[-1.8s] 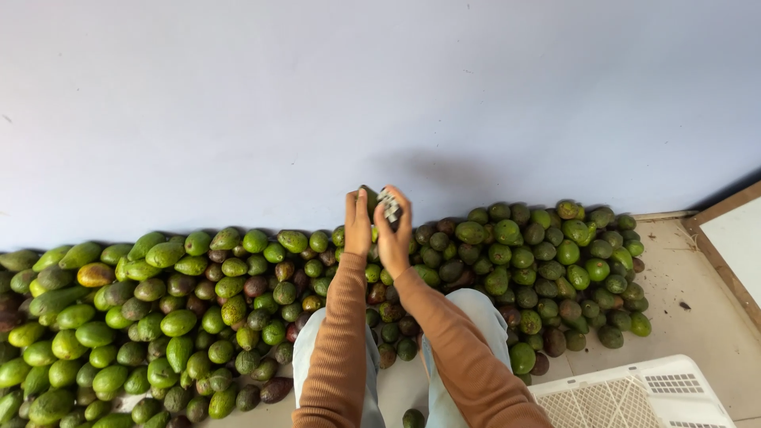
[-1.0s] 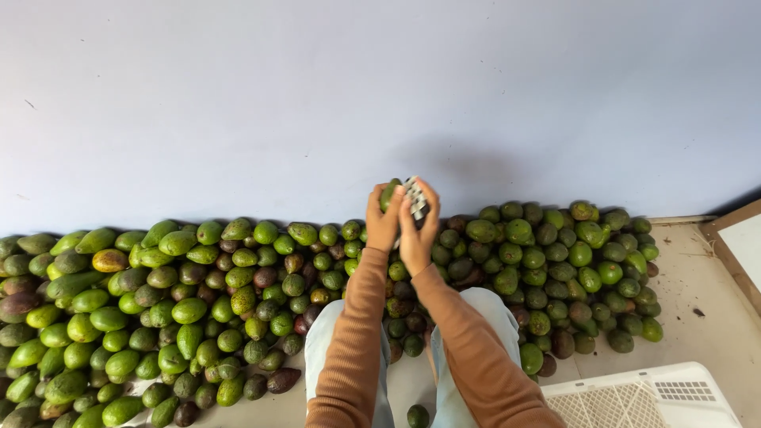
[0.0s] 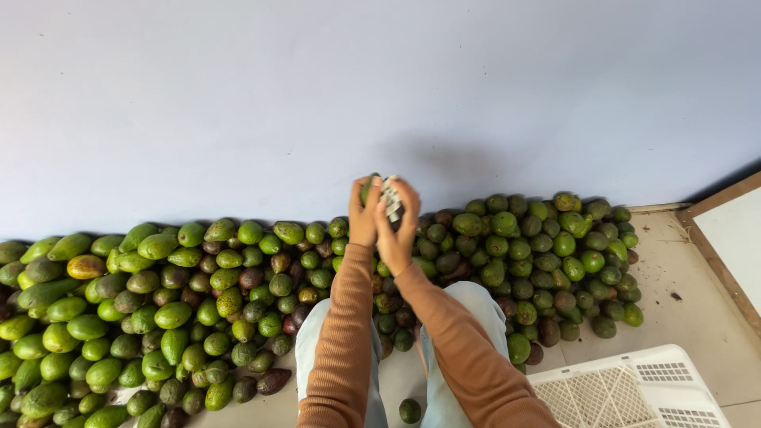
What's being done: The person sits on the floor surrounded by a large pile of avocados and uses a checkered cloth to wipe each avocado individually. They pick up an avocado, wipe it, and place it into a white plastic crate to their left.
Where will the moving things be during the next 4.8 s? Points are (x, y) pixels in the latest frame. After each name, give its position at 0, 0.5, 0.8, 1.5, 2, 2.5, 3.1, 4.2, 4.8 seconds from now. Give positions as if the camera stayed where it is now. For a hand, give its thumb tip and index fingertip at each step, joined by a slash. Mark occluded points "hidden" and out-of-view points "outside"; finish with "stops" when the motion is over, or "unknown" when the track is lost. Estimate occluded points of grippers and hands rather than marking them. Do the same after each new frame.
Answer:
black and white checkered cloth: (391, 201) (391, 203) (418, 190) (390, 203) (384, 205) (384, 202) (402, 197) (422, 184) (426, 197)
green avocado: (370, 190) (368, 190) (389, 193) (367, 192) (365, 190) (367, 190) (373, 195) (394, 198) (261, 306)
left hand: (386, 183)/(386, 181) (383, 184)/(375, 177) (395, 186)/(386, 178) (377, 184)/(367, 184) (370, 184)/(364, 182) (368, 186)/(365, 185) (371, 189)/(375, 184) (398, 191)/(394, 183) (276, 297)/(259, 293)
right hand: (391, 200)/(396, 182) (382, 196)/(392, 182) (406, 190)/(412, 177) (382, 200)/(389, 184) (376, 202)/(383, 185) (388, 192)/(398, 176) (392, 196)/(402, 181) (416, 184)/(424, 169) (438, 176)/(438, 173)

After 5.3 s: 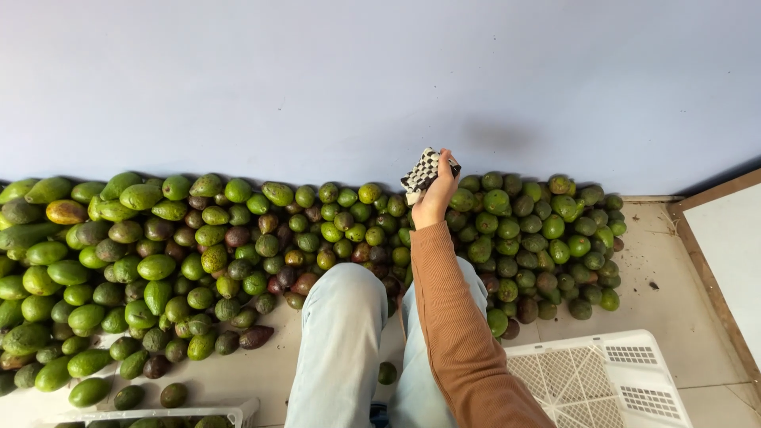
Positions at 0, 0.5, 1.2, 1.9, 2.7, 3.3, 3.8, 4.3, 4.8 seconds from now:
black and white checkered cloth: (426, 174) (433, 182) (467, 188) (462, 183) (392, 164) (406, 170) (397, 171) (389, 178) (382, 183)
yellow-green avocado: (370, 193) (370, 193) (366, 187) (365, 182) (364, 184) (375, 196) (367, 190) (362, 193) (350, 186)
right hand: (449, 146)/(442, 146) (462, 162)/(451, 164) (483, 176)/(470, 177) (478, 169)/(471, 168) (387, 160)/(394, 144) (406, 168)/(403, 155) (396, 177)/(397, 159) (387, 179)/(384, 164) (374, 186)/(383, 166)

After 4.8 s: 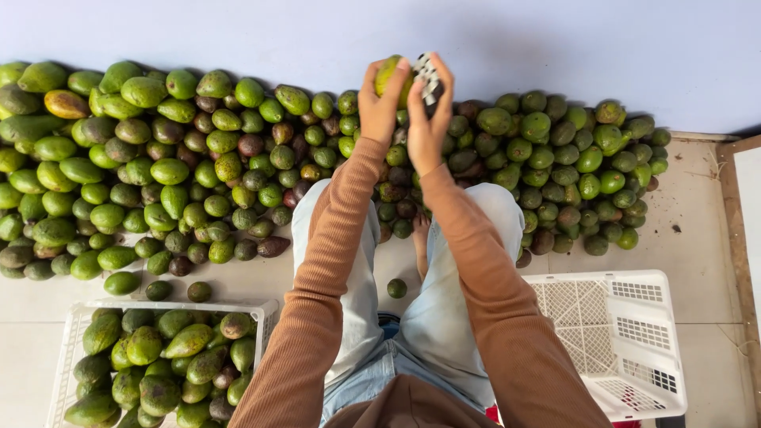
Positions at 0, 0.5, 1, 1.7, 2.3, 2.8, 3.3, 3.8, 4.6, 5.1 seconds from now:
black and white checkered cloth: (427, 81) (408, 92) (412, 94) (434, 79) (395, 98) (402, 95) (425, 81) (417, 85) (419, 80) (402, 93)
left hand: (407, 68)/(404, 68) (390, 62)/(393, 66) (398, 68)/(401, 76) (417, 79)/(413, 73) (388, 71)/(385, 67) (383, 66)/(391, 71) (403, 71)/(392, 70) (398, 68)/(394, 68) (384, 67)/(384, 58) (392, 70)/(392, 63)
right hand: (418, 84)/(429, 59) (402, 90)/(412, 65) (410, 92)/(419, 67) (426, 83)/(436, 63) (389, 95)/(399, 71) (393, 94)/(402, 70) (418, 85)/(425, 61) (404, 89)/(414, 63) (409, 87)/(419, 62) (396, 90)/(405, 67)

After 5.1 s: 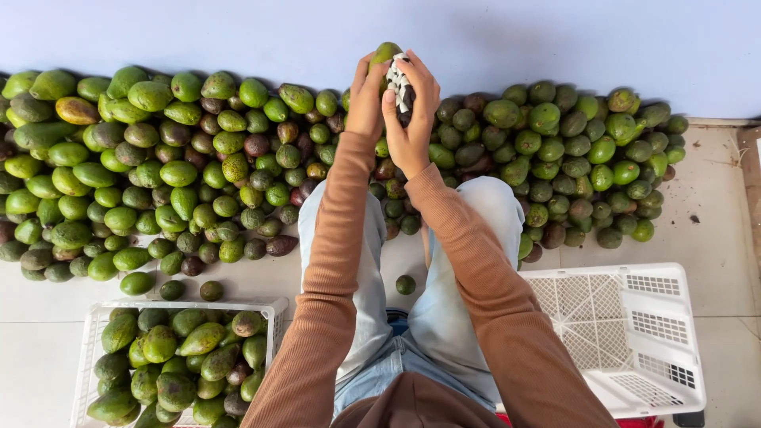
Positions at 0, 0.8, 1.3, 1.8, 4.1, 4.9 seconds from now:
black and white checkered cloth: (400, 87) (423, 73) (394, 78) (421, 68) (486, 98) (524, 106)
yellow-green avocado: (385, 64) (389, 76) (374, 66) (387, 79) (239, 420) hidden
left hand: (390, 63)/(390, 56) (405, 58)/(397, 60) (390, 54)/(375, 65) (389, 57)/(382, 54) (242, 400)/outside (243, 281)/(216, 277)
right hand: (394, 84)/(402, 60) (416, 70)/(426, 49) (389, 76)/(398, 53) (413, 66)/(422, 49) (525, 83)/(498, 78) (547, 92)/(539, 88)

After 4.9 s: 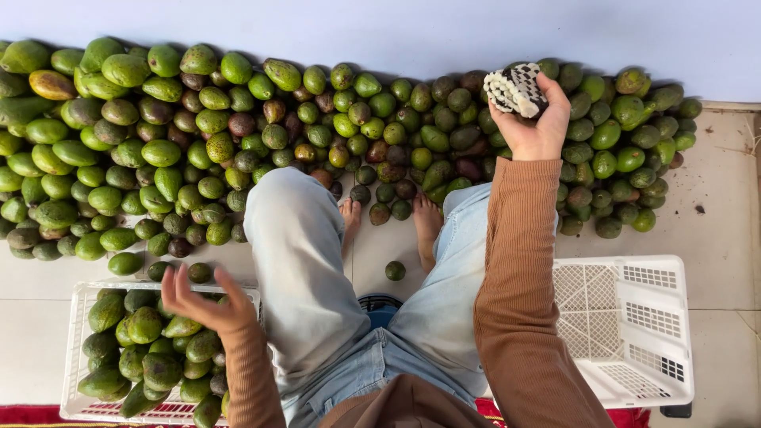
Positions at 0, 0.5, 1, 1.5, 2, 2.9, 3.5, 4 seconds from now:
black and white checkered cloth: (515, 92) (553, 107) (553, 105) (554, 78) (524, 62) (392, 77) (404, 71) (394, 71)
round dark green avocado: hidden hidden hidden hidden (415, 141) (366, 43) (374, 57) (370, 67)
left hand: (214, 272)/(185, 268) (457, 172)/(450, 159) (444, 182)/(439, 157) (437, 206)/(427, 174) (414, 125)/(423, 140) (382, 37)/(369, 26) (378, 41)/(380, 41) (367, 44)/(373, 52)
right hand: (539, 77)/(533, 72) (578, 91)/(563, 94) (582, 84)/(570, 87) (580, 53)/(572, 63) (547, 49)/(532, 42) (373, 82)/(406, 45) (394, 75)/(421, 44) (381, 73)/(400, 42)

